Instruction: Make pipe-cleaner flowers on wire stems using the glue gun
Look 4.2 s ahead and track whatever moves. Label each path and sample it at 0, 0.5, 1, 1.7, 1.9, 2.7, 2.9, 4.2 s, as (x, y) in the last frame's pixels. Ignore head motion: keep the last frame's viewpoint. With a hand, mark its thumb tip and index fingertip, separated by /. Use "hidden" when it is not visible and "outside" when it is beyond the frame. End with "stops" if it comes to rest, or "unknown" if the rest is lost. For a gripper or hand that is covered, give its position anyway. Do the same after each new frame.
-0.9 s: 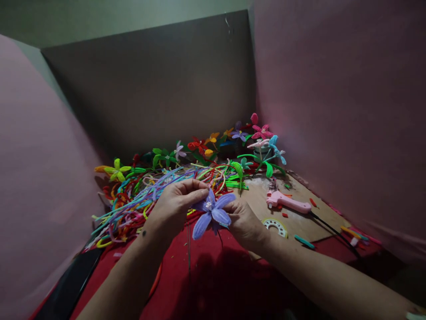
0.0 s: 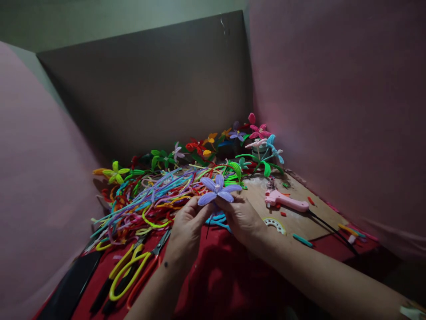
purple pipe-cleaner flower on wire stem: (218, 192) (215, 195) (212, 200) (199, 185) (200, 188) (187, 191) (183, 189) (195, 191)
small yellowish tape roll: (274, 228) (274, 228) (274, 228) (274, 228) (270, 232) (218, 204) (206, 205) (212, 208)
left hand: (213, 203)/(216, 196) (219, 205)/(218, 200) (213, 210)/(215, 209) (204, 194)/(202, 199) (204, 196)/(203, 196) (193, 196)/(194, 197) (188, 194)/(189, 194) (199, 198)/(205, 193)
right hand: (216, 198)/(213, 197) (216, 204)/(218, 213) (211, 212)/(205, 208) (263, 234)/(250, 219) (274, 243)/(256, 219) (225, 209)/(216, 186) (217, 202)/(203, 190) (218, 201)/(215, 193)

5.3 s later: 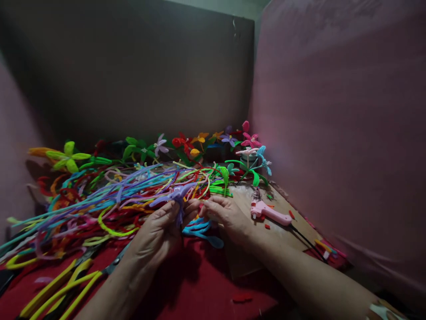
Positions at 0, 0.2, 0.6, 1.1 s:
purple pipe-cleaner flower on wire stem: (178, 196) (183, 195) (179, 195) (188, 201)
left hand: (184, 206)/(187, 200) (185, 206)/(189, 201) (183, 205)/(185, 202) (192, 210)/(194, 210)

